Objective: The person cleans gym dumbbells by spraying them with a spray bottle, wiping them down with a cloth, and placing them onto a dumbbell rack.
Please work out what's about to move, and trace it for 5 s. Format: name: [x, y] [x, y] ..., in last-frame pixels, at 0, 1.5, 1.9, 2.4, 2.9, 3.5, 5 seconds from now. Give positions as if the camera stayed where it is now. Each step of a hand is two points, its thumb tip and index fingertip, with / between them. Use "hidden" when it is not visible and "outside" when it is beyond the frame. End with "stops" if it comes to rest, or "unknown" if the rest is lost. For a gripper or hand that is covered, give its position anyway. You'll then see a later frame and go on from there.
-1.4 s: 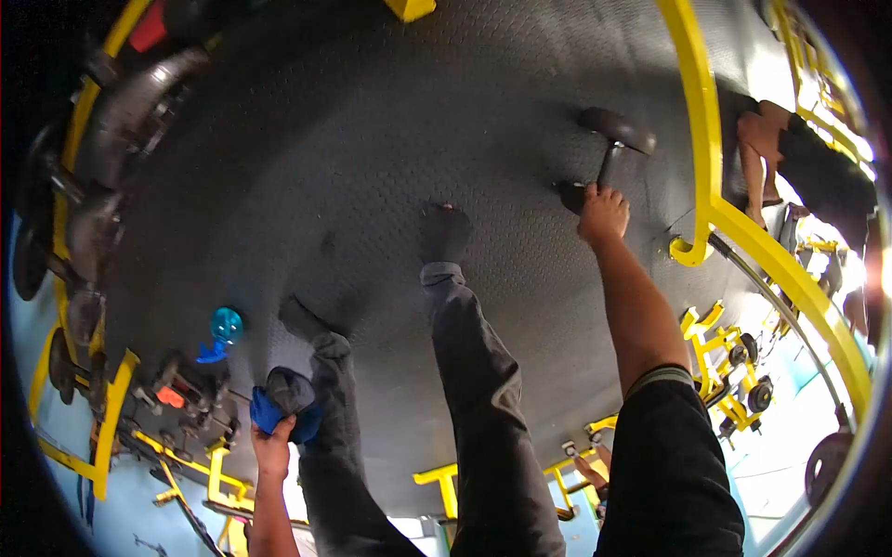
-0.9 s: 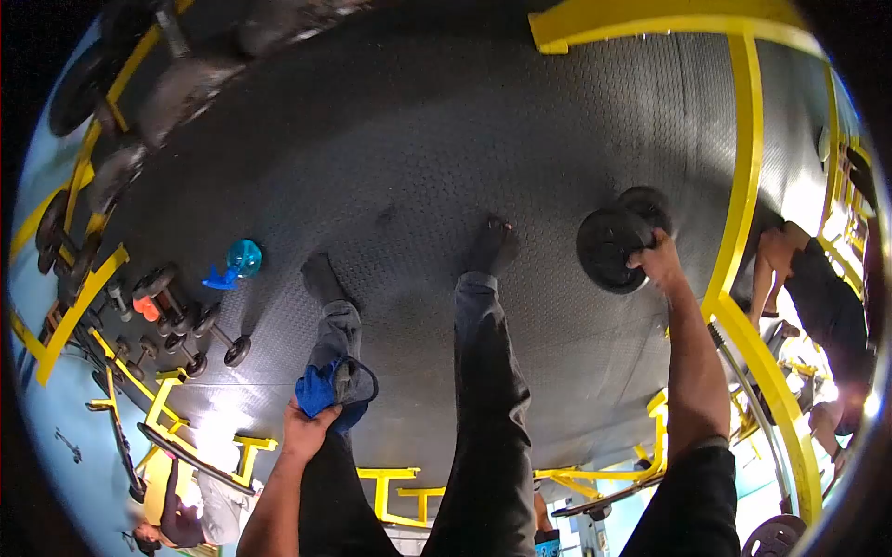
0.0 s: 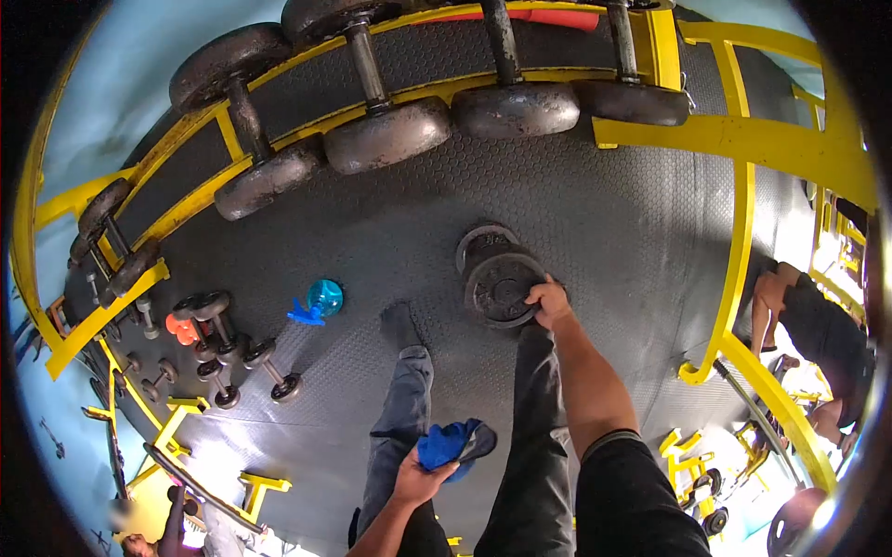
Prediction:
blue and grey cloth: [456, 446] [563, 298] [566, 346] [540, 282] [519, 257] [563, 269] [550, 265]
blue spray bottle: [321, 301] [329, 325] [432, 374] [453, 374] [439, 356] [407, 347] [339, 299]
left hand: [456, 465]/[443, 447] [328, 320]/[303, 303] [455, 381]/[469, 351] [476, 383]/[477, 349] [439, 386]/[433, 348] [408, 365]/[387, 330] [335, 297]/[312, 290]
right hand: [523, 296]/[519, 279] [561, 306]/[558, 299] [567, 350]/[565, 345] [523, 303]/[552, 284] [508, 280]/[528, 259] [554, 282]/[566, 273] [544, 276]/[546, 263]

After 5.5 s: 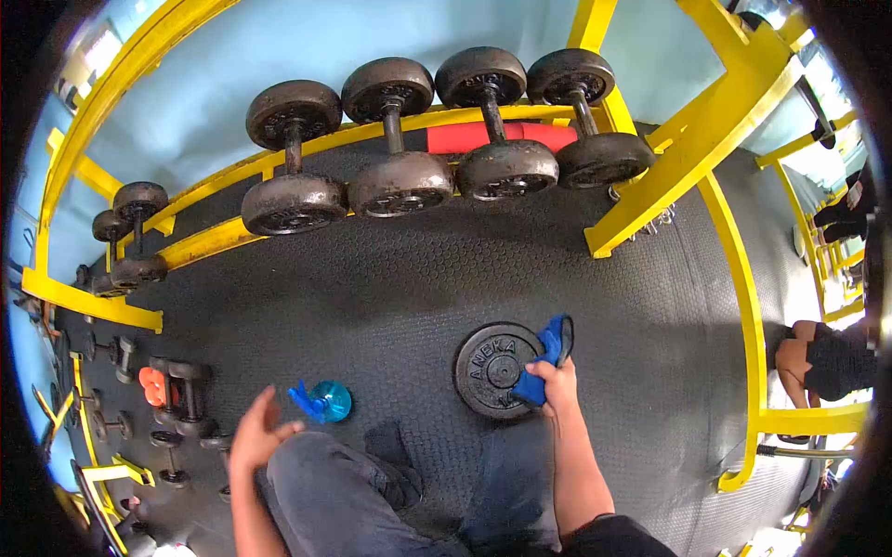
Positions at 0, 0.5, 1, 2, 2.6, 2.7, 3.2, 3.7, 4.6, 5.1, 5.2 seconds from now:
large black 14 kg dumbbell: [500, 370] [476, 401] [465, 402] [463, 401] [463, 396] [462, 392] [456, 393] [446, 398] [429, 411] [484, 358] [484, 355]
blue and grey cloth: [546, 359] [518, 418] [471, 407] [449, 352] [487, 405] [516, 412] [501, 351] [499, 346] [485, 371] [537, 337] [512, 352]
left hand: [297, 439]/[272, 399] [450, 368]/[442, 378] [420, 379]/[422, 380] [419, 371]/[421, 376] [417, 358]/[414, 367] [412, 357]/[411, 366] [399, 354]/[406, 364] [388, 363]/[401, 370] [395, 407]/[371, 375] [453, 369]/[428, 342] [435, 356]/[413, 336]
right hand: [530, 369]/[541, 352] [509, 430]/[511, 416] [472, 426]/[453, 426] [467, 389]/[462, 375] [471, 433]/[474, 415] [494, 427]/[497, 406] [487, 368]/[503, 344] [495, 363]/[506, 351] [459, 405]/[491, 386] [503, 378]/[527, 340] [482, 397]/[495, 359]

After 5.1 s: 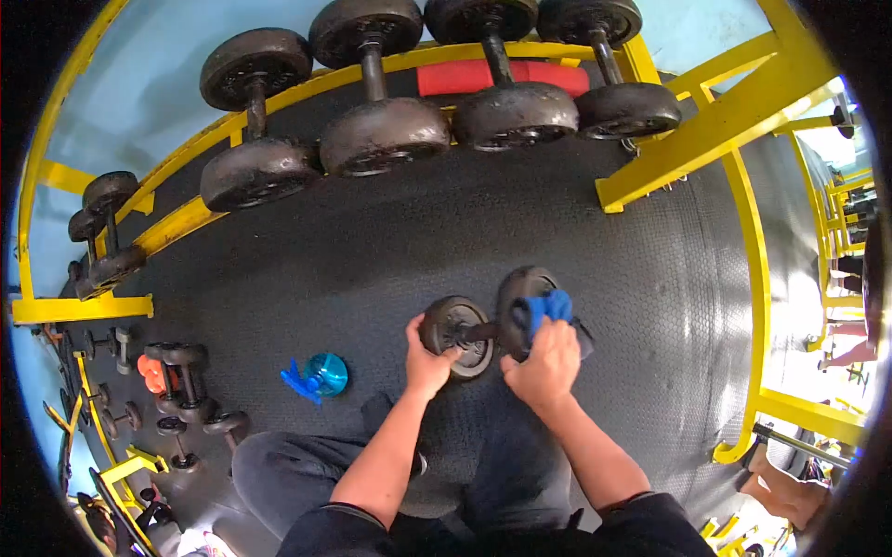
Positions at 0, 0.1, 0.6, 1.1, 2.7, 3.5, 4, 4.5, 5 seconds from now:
large black 14 kg dumbbell: [488, 330] [488, 331] [438, 366] stops
blue and grey cloth: [549, 315] [520, 333] [479, 399] [436, 385] [554, 416] [453, 366] [450, 376] [440, 389] [403, 487]
blue spray bottle: [319, 376] [319, 376] [319, 376] [319, 376] [319, 376] [333, 391] [365, 439] [367, 449] [379, 435]
left hand: [453, 342]/[425, 312] [433, 330]/[409, 308] [404, 331]/[408, 333] [370, 412]/[342, 338] [257, 431]/[240, 365] [326, 394]/[305, 367] [369, 450]/[373, 417] [378, 441]/[381, 431] [364, 487]/[366, 394]
right hand: [510, 359]/[538, 320] [487, 381]/[502, 342] [460, 408]/[472, 383] [426, 423]/[423, 390] [496, 442]/[512, 436] [440, 410]/[432, 379] [447, 376]/[456, 355] [437, 402]/[439, 388] [405, 430]/[389, 435]

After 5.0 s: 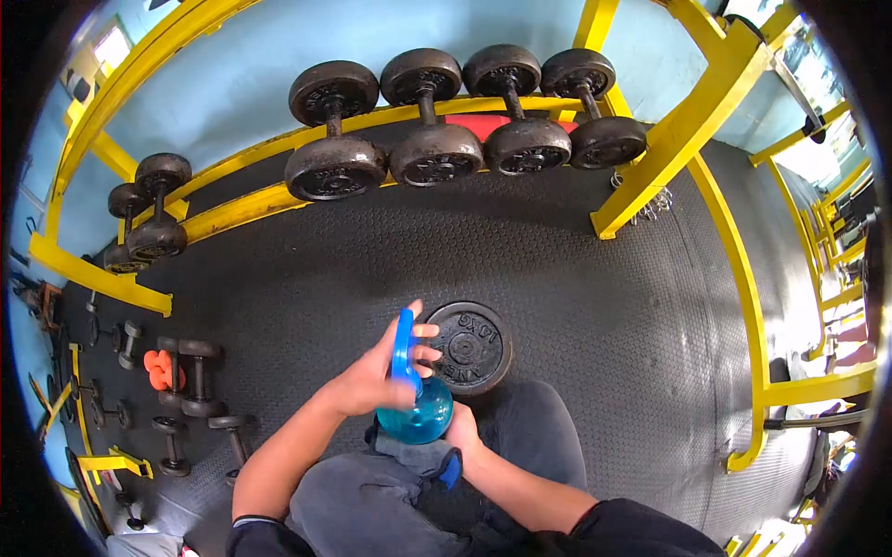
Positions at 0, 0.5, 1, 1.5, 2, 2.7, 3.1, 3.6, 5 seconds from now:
large black 14 kg dumbbell: [466, 347] [466, 347] [466, 347] [466, 347] [466, 347] [466, 347] [466, 347] [466, 347] [489, 428]
blue and grey cloth: [429, 461] [510, 441] [437, 309] [442, 354] [434, 313] [484, 308] [405, 383] [432, 299] [473, 474]
blue spray bottle: [413, 397] [400, 426] [375, 390] [337, 404] [331, 410] stops
left hand: [419, 383]/[423, 314] [435, 404]/[433, 391] [391, 377]/[376, 345] [337, 392]/[306, 381] [341, 435]/[301, 403] [412, 403]/[388, 322] [369, 338]/[343, 283] [439, 342]/[409, 279] [479, 492]/[459, 473]
right hand: [435, 401]/[419, 404] [511, 417]/[517, 400] [423, 357]/[425, 331] [448, 389]/[446, 369] [409, 355]/[413, 344] [480, 298]/[484, 301] [405, 415]/[404, 406] [449, 275]/[430, 278] [493, 471]/[497, 448]

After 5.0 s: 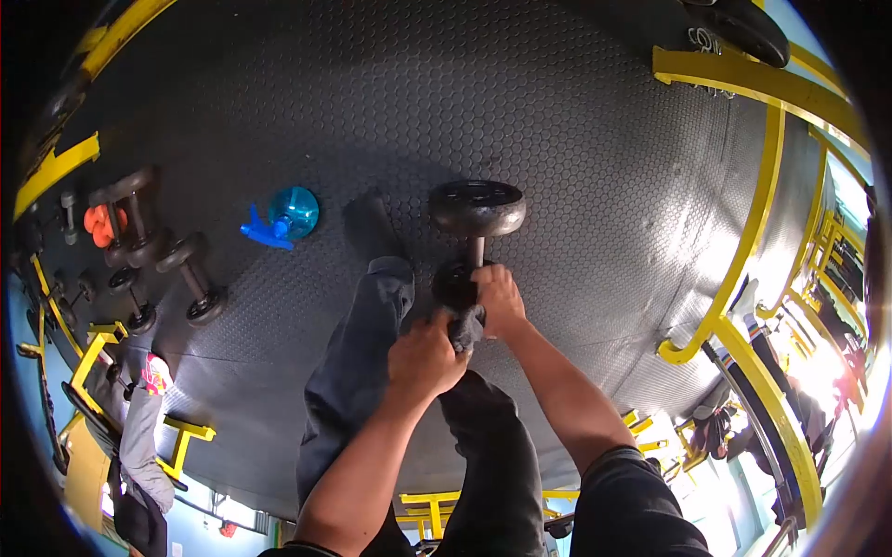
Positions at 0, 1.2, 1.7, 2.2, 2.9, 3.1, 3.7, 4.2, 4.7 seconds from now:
large black 14 kg dumbbell: [475, 248] [600, 556] hidden hidden hidden hidden hidden hidden hidden
blue and grey cloth: [461, 327] outside hidden hidden hidden hidden hidden [826, 300] [514, 364]
left hand: [466, 352]/[445, 324] outside/[240, 544] unknown
right hand: [474, 305]/[483, 279] [568, 529]/[571, 485] unknown

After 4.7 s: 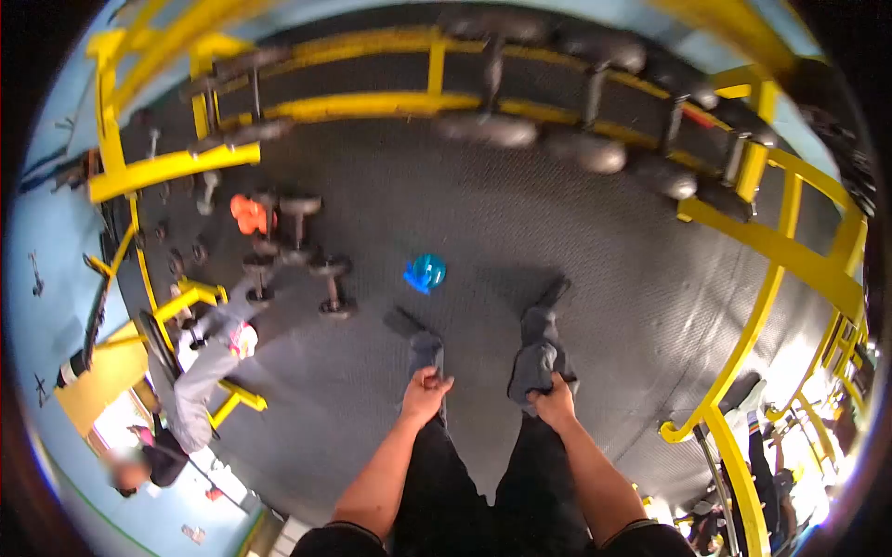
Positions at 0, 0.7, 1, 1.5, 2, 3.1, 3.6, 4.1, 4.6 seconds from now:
blue and grey cloth: [537, 373] [341, 299] [345, 298] [431, 331] [504, 284] [467, 263] [478, 245] [477, 236] [471, 227]
blue spray bottle: [425, 273] [417, 272] [426, 273] [494, 339] [552, 340] [583, 286] [559, 281] [548, 307] [539, 287]
small black 6 kg dumbbell: [332, 287] [332, 289] [334, 286] [426, 305] [500, 265] [502, 261] [506, 233] [512, 242] [505, 233]
left hand: [452, 381]/[434, 373] [347, 309]/[330, 299] [340, 283]/[339, 284] [432, 315]/[425, 304] [508, 270]/[497, 262] [485, 293]/[487, 285] [504, 227]/[501, 221] [511, 231]/[505, 214] [509, 210]/[500, 210]
right hand: [531, 395]/[547, 377] [408, 298]/[424, 275] [422, 292]/[430, 278] [489, 355]/[497, 359] [551, 362]/[562, 353] [590, 300]/[599, 296] [558, 277]/[572, 273] [534, 302]/[531, 276] [521, 279]/[524, 259]

